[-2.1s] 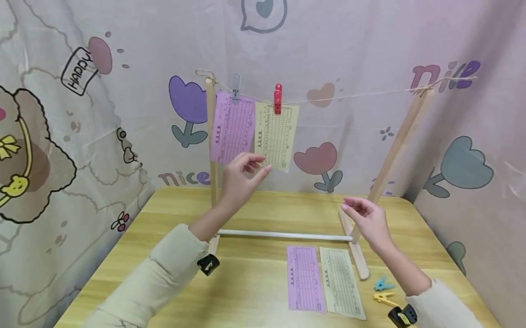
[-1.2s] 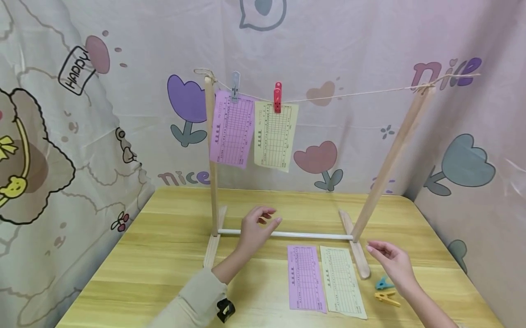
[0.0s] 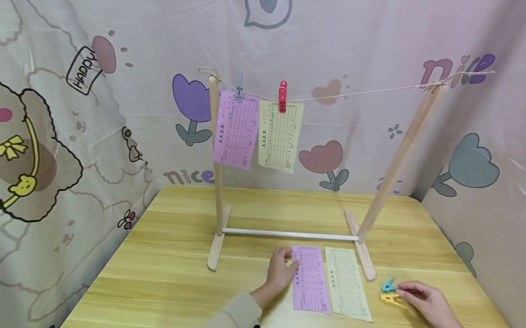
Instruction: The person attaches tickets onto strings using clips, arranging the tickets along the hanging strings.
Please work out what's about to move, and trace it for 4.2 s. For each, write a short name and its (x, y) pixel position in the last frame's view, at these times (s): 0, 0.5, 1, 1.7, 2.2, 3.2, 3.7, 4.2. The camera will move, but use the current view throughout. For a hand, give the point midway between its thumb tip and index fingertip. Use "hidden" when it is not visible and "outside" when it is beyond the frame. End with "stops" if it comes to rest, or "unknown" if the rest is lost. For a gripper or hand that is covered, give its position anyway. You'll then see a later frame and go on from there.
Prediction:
pink paper ticket: (311, 279) (310, 279) (307, 278) (304, 274) (304, 274) (297, 270) (292, 260) (293, 249)
yellow clothespin: (391, 299) (391, 299) (392, 299) (388, 294) (386, 285) (380, 242) (374, 219) (371, 199)
left hand: (291, 260) (294, 267) (291, 266) (290, 266) (290, 263) (284, 255) (281, 253) (282, 242)
right hand: (396, 292) (392, 301) (395, 307) (393, 301) (390, 290) (385, 242) (380, 220) (376, 198)

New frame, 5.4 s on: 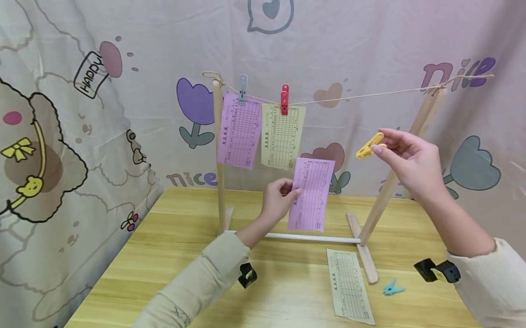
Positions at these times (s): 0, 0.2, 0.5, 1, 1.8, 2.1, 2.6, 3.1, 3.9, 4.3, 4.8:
pink paper ticket: (311, 194) (313, 186) (317, 177) (320, 158) (323, 151) (324, 150) (323, 150) (325, 151) (324, 147) (323, 141) (328, 140)
yellow clothespin: (370, 146) (365, 136) (360, 122) (359, 88) (337, 90) (337, 89) (334, 97) (334, 101) (332, 106) (333, 103) (332, 101)
left hand: (295, 190) (297, 181) (300, 172) (302, 155) (305, 147) (306, 146) (306, 146) (307, 147) (304, 144) (297, 147) (295, 155)
right hand: (373, 140) (369, 130) (362, 114) (362, 79) (338, 80) (337, 79) (333, 86) (333, 91) (328, 96) (327, 92) (344, 83)

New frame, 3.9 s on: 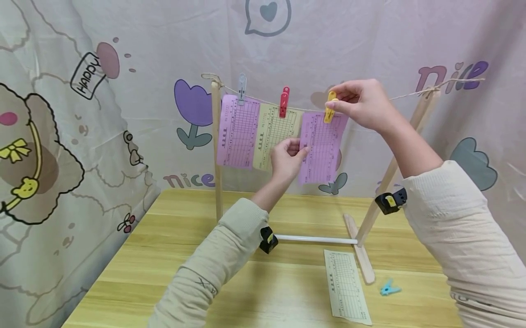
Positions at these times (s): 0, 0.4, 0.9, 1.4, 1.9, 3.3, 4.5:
left hand: (302, 145) (294, 148) (293, 156) (294, 170) (291, 189) (306, 235) (322, 261)
right hand: (325, 98) (325, 94) (342, 85) (351, 118) (358, 166) (386, 254) (388, 286)

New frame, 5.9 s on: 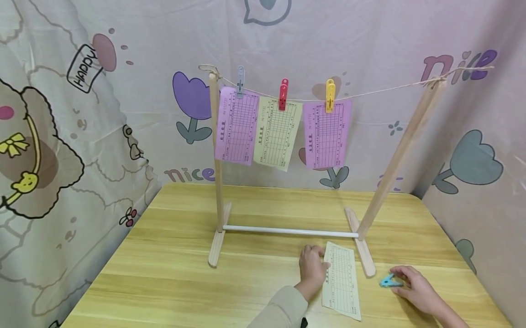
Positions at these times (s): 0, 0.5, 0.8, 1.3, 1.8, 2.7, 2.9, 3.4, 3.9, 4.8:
pale yellow paper ticket: (340, 280) (338, 277) (337, 275) (333, 269) (331, 259) (331, 229) (333, 223) (339, 207) (344, 187) (366, 157)
turquoise clothespin: (390, 282) (388, 281) (387, 278) (390, 264) (394, 249) (394, 218) (395, 213) (411, 188) (421, 151) (416, 88)
left hand: (324, 263) (324, 261) (324, 259) (322, 253) (317, 244) (316, 216) (318, 210) (322, 194) (325, 174) (343, 143)
right hand: (390, 284) (391, 286) (391, 283) (394, 263) (396, 247) (396, 216) (398, 213) (416, 184) (426, 146) (423, 79)

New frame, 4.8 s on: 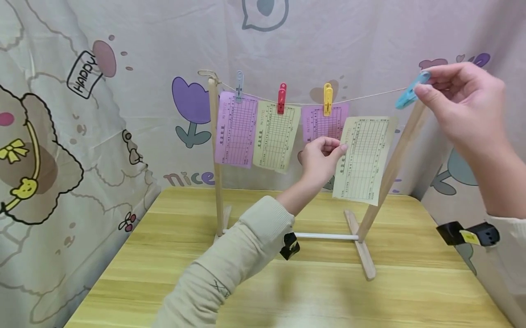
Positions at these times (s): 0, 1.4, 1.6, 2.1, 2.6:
pale yellow paper ticket: (364, 159) (372, 152) (371, 150) (367, 152) (367, 149)
turquoise clothespin: (412, 91) (382, 86) (385, 89) (382, 102) (378, 102)
left hand: (341, 146) (351, 140) (350, 139) (345, 139) (346, 138)
right hand: (418, 82) (385, 68) (386, 72) (380, 87) (375, 90)

